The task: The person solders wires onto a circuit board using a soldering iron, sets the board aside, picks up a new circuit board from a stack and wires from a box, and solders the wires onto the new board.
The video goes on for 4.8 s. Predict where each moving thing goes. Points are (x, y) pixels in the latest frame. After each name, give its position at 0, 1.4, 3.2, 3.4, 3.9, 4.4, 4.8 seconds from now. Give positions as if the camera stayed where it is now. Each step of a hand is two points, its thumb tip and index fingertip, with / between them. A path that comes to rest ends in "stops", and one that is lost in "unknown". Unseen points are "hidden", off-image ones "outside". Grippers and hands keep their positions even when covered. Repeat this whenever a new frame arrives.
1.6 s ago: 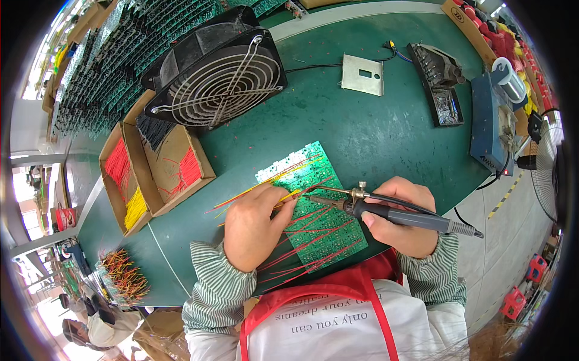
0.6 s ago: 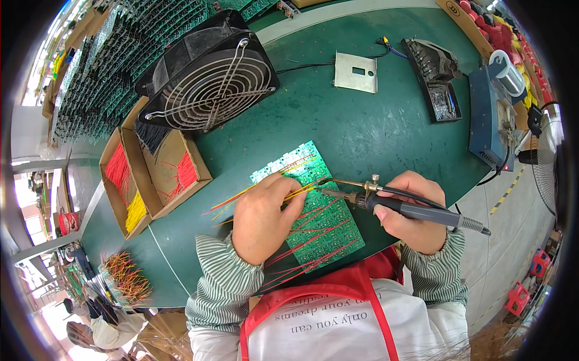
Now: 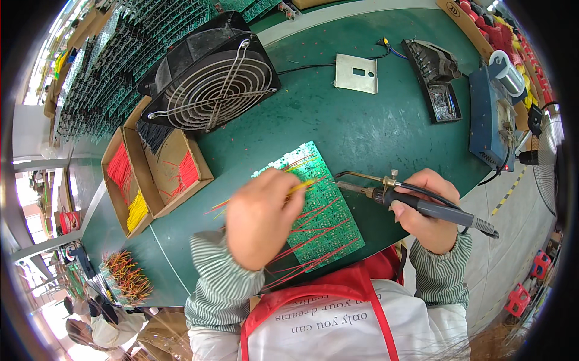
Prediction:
soldering iron: (416, 204) (390, 246) (404, 236) (409, 234) (412, 232) (414, 224) (411, 223)
bunch of yellow wires: (295, 189) (275, 230) (278, 223) (285, 220) (312, 212) hidden hidden
left hand: (293, 187)/(286, 185) (281, 231)/(277, 227) (282, 223)/(278, 220) (286, 221)/(283, 217) (314, 217)/(309, 213) (244, 235)/(242, 232) (142, 205)/(137, 199)
right hand: (394, 206)/(401, 193) (364, 249)/(373, 236) (379, 239)/(386, 226) (385, 238)/(393, 224) (389, 236)/(395, 221) (397, 229)/(405, 214) (394, 225)/(402, 213)

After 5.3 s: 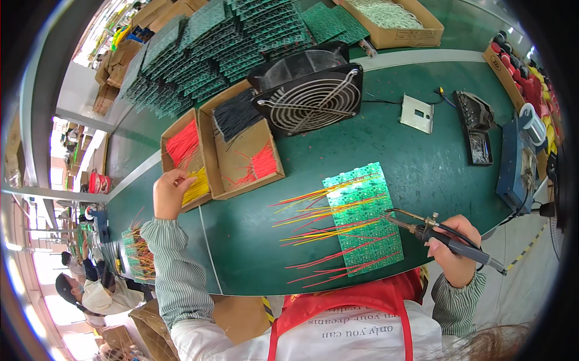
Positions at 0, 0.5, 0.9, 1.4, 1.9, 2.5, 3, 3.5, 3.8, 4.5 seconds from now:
soldering iron: (445, 241) (448, 245) (452, 245) (453, 247) (453, 245) (448, 264) (423, 273) (418, 270) (426, 271) hidden
bunch of yellow wires: (193, 180) (189, 182) (255, 181) (369, 213) (369, 214) (302, 234) (333, 248) (332, 248) (297, 220) (350, 243)
left hand: (190, 181)/(185, 179) (182, 171)/(181, 167) (257, 191)/(258, 181) (374, 220)/(368, 213) (374, 219)/(369, 214) (309, 241)/(305, 236) (338, 252)/(333, 247) (339, 252)/(335, 246) (305, 233)/(301, 229) (354, 247)/(350, 242)
right hand: (431, 240)/(438, 232) (430, 245)/(437, 234) (435, 245)/(441, 234) (436, 245)/(441, 235) (434, 243)/(441, 233) (432, 264)/(440, 253) (405, 273)/(413, 264) (401, 269)/(409, 261) (408, 271)/(416, 261) unknown

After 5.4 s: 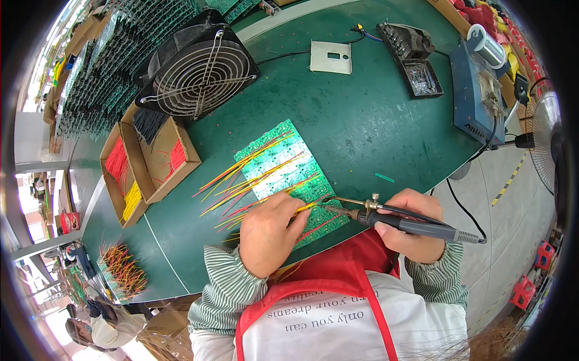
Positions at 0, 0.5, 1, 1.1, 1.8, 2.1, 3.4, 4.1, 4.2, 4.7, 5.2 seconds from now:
soldering iron: (402, 224) (408, 221) (418, 219) (416, 217) (421, 227) (392, 258) (397, 252) (401, 250) (404, 248) (409, 243) (416, 240)
bunch of yellow wires: (301, 208) (269, 194) (314, 203) (314, 202) (272, 217) (283, 250) (292, 243) (276, 225) (226, 219) (312, 228) (290, 218)
left hand: (305, 214)/(300, 210) (268, 205)/(264, 199) (318, 207)/(312, 202) (318, 206)/(312, 202) (274, 219)/(269, 215) (284, 252)/(282, 247) (297, 246)/(293, 241) (271, 234)/(268, 232) (249, 226)/(246, 223) (317, 232)/(313, 228) (283, 228)/(280, 222)
right hand: (379, 226)/(387, 214) (388, 227)/(395, 212) (398, 221)/(405, 209) (396, 220)/(403, 208) (402, 231)/(409, 216) (370, 263)/(378, 251) (375, 257)/(381, 242) (380, 256)/(387, 240) (383, 255)/(391, 239) (389, 246)/(395, 232) (396, 245)/(402, 230)

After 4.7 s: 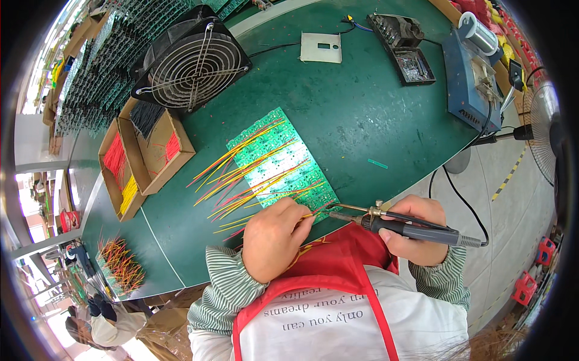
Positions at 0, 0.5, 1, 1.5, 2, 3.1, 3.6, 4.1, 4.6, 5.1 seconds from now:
soldering iron: (404, 229) (412, 227) (422, 224) (421, 222) (422, 218) hidden hidden hidden hidden (376, 137)
bunch of yellow wires: (305, 217) (282, 205) (326, 203) (330, 206) (330, 204) hidden hidden hidden hidden hidden
bunch of black wires: hidden hidden hidden hidden hidden hidden (156, 100) (151, 102) (156, 114) (163, 131)
left hand: (310, 221)/(305, 217) (274, 215)/(272, 210) (316, 215)/(318, 208) (325, 212)/(322, 208) (324, 212)/(323, 208) (176, 103)/(178, 97) (179, 101)/(181, 95) (172, 101)/(172, 98) (180, 104)/(178, 104) (167, 137)/(165, 138)
right hand: (384, 233)/(390, 219) (391, 232)/(397, 216) (404, 229)/(412, 215) (400, 228)/(406, 211) (404, 223)/(409, 207) (392, 121)/(401, 120) (369, 106)/(375, 105) (361, 109)/(367, 109) (351, 108)/(357, 110) (360, 141)/(365, 127)

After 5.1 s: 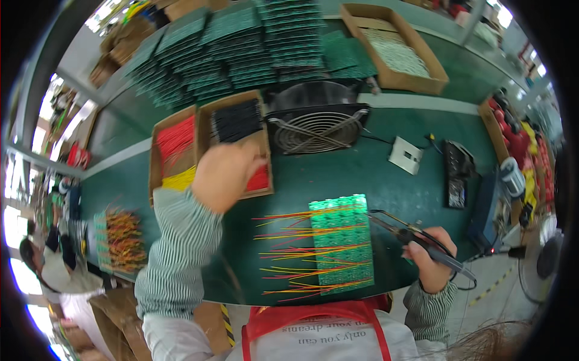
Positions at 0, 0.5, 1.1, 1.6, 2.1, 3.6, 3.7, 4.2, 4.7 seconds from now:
soldering iron: (423, 245) (401, 249) (387, 240) (394, 239) (401, 238) (410, 237) (411, 237) (416, 239) (425, 240)
bunch of black wires: (257, 157) (304, 215) (301, 213) (301, 213) (317, 214) (331, 210) (331, 210) (322, 206) (346, 209)
left hand: (260, 166)/(254, 164) (311, 220)/(305, 213) (311, 219)/(303, 214) (311, 219)/(304, 213) (322, 218)/(318, 211) (338, 215)/(334, 208) (338, 215)/(334, 208) (326, 204)/(323, 199) (350, 213)/(347, 206)
right hand: (413, 244)/(418, 236) (382, 247)/(389, 239) (368, 239)/(372, 231) (377, 241)/(383, 232) (382, 236)/(388, 229) (393, 235)/(398, 228) (393, 235)/(399, 228) (399, 237)/(404, 230) (408, 236)/(414, 232)

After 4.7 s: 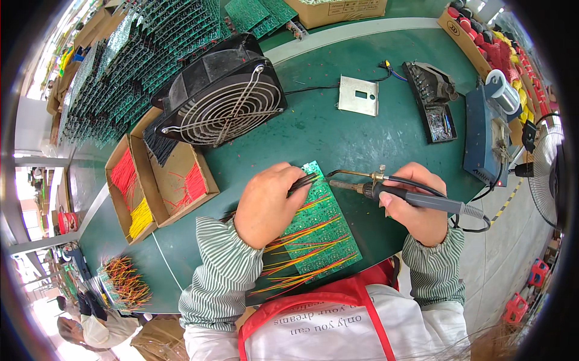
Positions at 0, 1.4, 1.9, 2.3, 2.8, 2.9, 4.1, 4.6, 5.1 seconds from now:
soldering iron: (406, 198) (370, 234) (363, 232) (376, 232) (383, 229) (381, 227) (382, 227) (398, 224) (394, 221)
bunch of black wires: (299, 183) (263, 229) (263, 226) (229, 224) (278, 220) (280, 219) (276, 219) (272, 215) (293, 212)
left hand: (305, 187)/(299, 180) (270, 229)/(265, 223) (274, 227)/(267, 223) (240, 219)/(236, 213) (285, 222)/(279, 216) (287, 221)/(280, 215) (286, 221)/(280, 216) (275, 215)/(271, 209) (300, 214)/(295, 209)
right hand: (381, 198)/(389, 190) (346, 238)/(353, 226) (338, 237)/(345, 225) (351, 236)/(358, 224) (358, 232)/(365, 221) (356, 230)/(363, 218) (356, 231)/(365, 219) (374, 228)/(382, 216) (371, 224)/(377, 212)

